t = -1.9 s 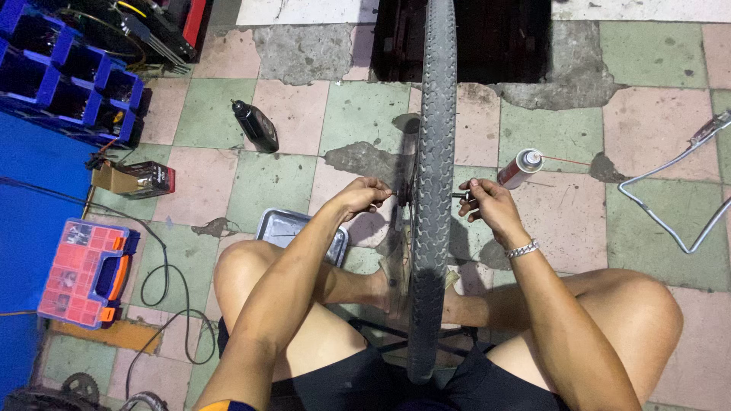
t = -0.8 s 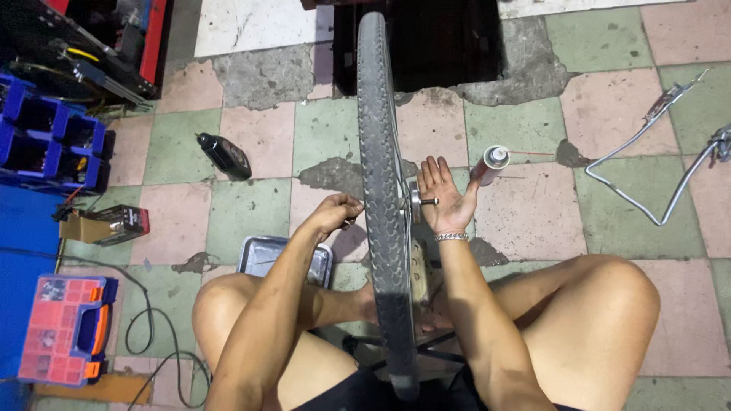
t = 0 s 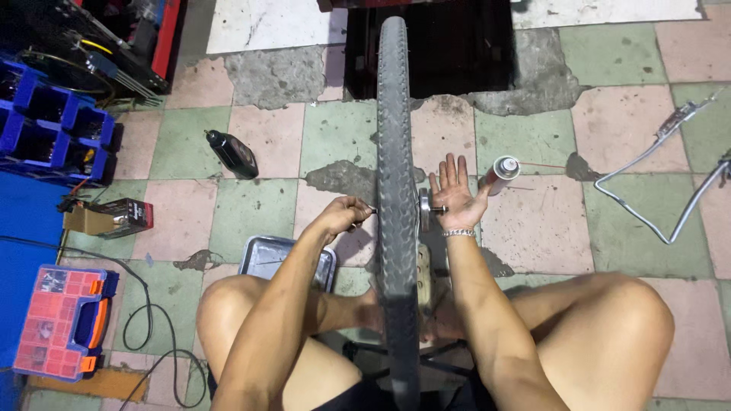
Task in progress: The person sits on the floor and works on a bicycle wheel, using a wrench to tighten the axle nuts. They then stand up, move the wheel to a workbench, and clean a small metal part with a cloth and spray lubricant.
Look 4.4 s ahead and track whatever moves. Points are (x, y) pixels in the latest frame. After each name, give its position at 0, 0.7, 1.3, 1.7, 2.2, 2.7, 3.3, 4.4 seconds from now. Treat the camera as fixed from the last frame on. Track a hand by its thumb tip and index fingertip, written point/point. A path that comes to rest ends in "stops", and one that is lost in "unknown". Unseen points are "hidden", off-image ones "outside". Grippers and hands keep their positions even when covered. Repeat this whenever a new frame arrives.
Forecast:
right hand: (494, 180)/(461, 155) (498, 224)/(447, 207) (489, 177)/(454, 151) (496, 221)/(442, 200) (483, 208)/(448, 187) (490, 201)/(444, 176) (491, 238)/(457, 217) (494, 225)/(458, 206)

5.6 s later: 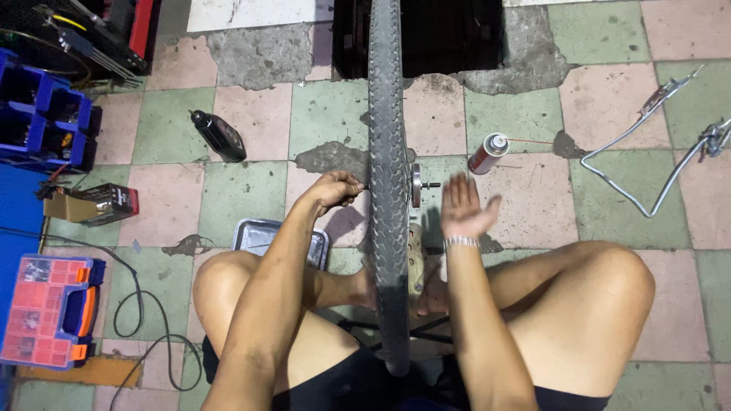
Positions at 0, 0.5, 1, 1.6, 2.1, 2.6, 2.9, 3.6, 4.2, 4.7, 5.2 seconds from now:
right hand: (502, 196)/(470, 175) (487, 180)/(448, 151) (509, 210)/(477, 189) (492, 184)/(450, 157) (498, 212)/(465, 193) (487, 173)/(450, 146) (492, 205)/(444, 187) (487, 173)/(458, 142) (493, 201)/(461, 183) (427, 189)/(428, 181) (421, 190)/(422, 192)

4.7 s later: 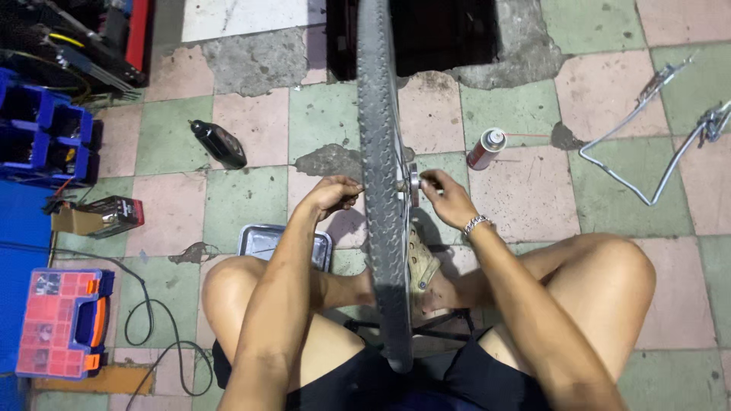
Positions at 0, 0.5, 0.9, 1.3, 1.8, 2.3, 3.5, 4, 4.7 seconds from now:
spoked bicycle wheel with grey tire: (385, 186) (381, 186) (384, 187) (392, 187) (393, 188) (401, 188) (399, 191) (392, 191) (392, 190)
left hand: (359, 189)/(358, 189) (356, 181)/(352, 199) (355, 186)/(355, 197) (352, 182)/(354, 203) (355, 189)/(356, 191) (357, 185)/(357, 198) (358, 188)/(363, 195) (355, 187)/(358, 203) (353, 186)/(355, 204)
right hand: (424, 183)/(424, 175) (418, 184)/(419, 186) (421, 179)/(424, 194) (423, 183)/(422, 190) (424, 180)/(427, 200) (428, 184)/(428, 195) (420, 189)/(418, 192) stops

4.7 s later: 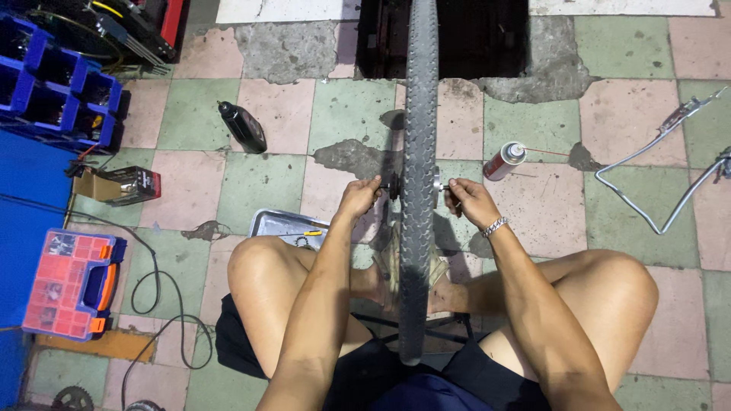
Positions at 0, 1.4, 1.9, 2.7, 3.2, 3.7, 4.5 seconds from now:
spoked bicycle wheel with grey tire: (418, 186) (416, 188) (411, 188) (409, 188) (408, 187) (397, 185) (406, 184)
left hand: (380, 177)/(379, 195) (378, 176)/(380, 193) (381, 179)/(382, 193) (379, 179)/(380, 192) (371, 168)/(360, 170) (363, 156)/(377, 156) (419, 228)/(388, 187)

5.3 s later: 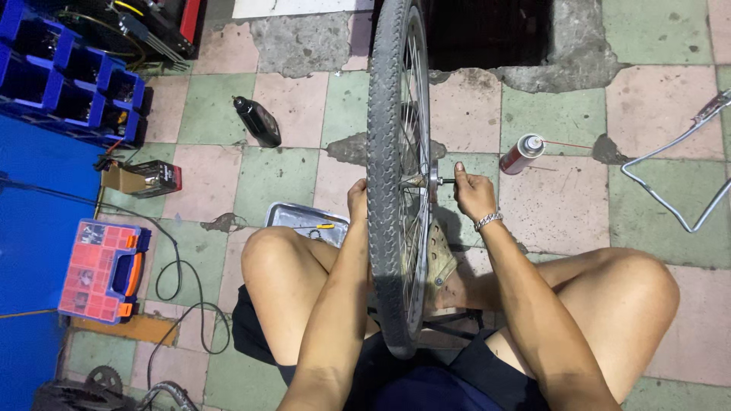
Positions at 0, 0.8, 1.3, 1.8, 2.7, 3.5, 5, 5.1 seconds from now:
left hand: (377, 180)/(380, 182) (377, 182)/(380, 185) (377, 185)/(379, 183) (361, 185)/(375, 182) (374, 187)/(382, 186) (380, 186)/(387, 187) (367, 186)/(375, 188) (368, 188)/(375, 186)
right hand: (458, 165)/(459, 194) (452, 173)/(455, 194) (450, 177)/(453, 186) (447, 177)/(449, 182) (447, 179)/(449, 189) (447, 179)/(451, 192) (448, 175)/(448, 187) (451, 174)/(450, 195)

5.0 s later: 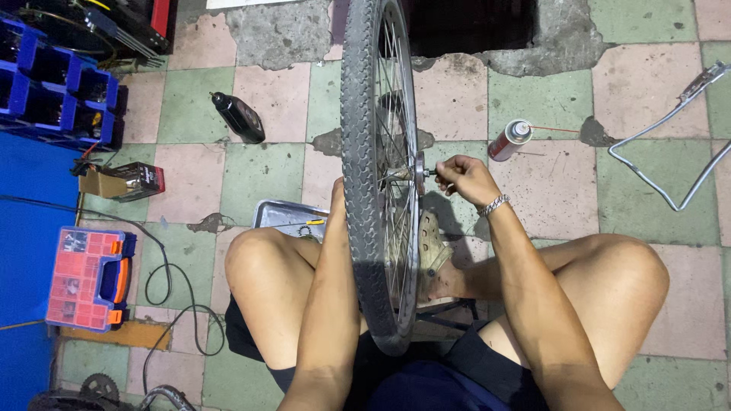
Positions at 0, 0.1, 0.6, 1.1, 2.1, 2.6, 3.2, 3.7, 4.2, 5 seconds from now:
spoked bicycle wheel with grey tire: (380, 174) (383, 174) (379, 174) (382, 174) (388, 174) (387, 176) (378, 173) (383, 173) (372, 170) (327, 196)
left hand: (357, 177)/(366, 179) (359, 180)/(366, 177) (356, 177)/(363, 178) (359, 175)/(368, 179) (371, 177)/(376, 173) (374, 178)/(377, 175) (365, 177)/(370, 176) (363, 177)/(364, 178) (363, 183)/(326, 136) (224, 252)/(225, 214)
right hand: (439, 163)/(440, 176) (442, 162)/(443, 184) (438, 169)/(438, 174) (432, 181)/(432, 171) (433, 172)/(436, 173) (443, 165)/(445, 182) (443, 166)/(446, 182) (446, 167)/(448, 184) (430, 215)/(436, 221) (428, 233)/(428, 253)

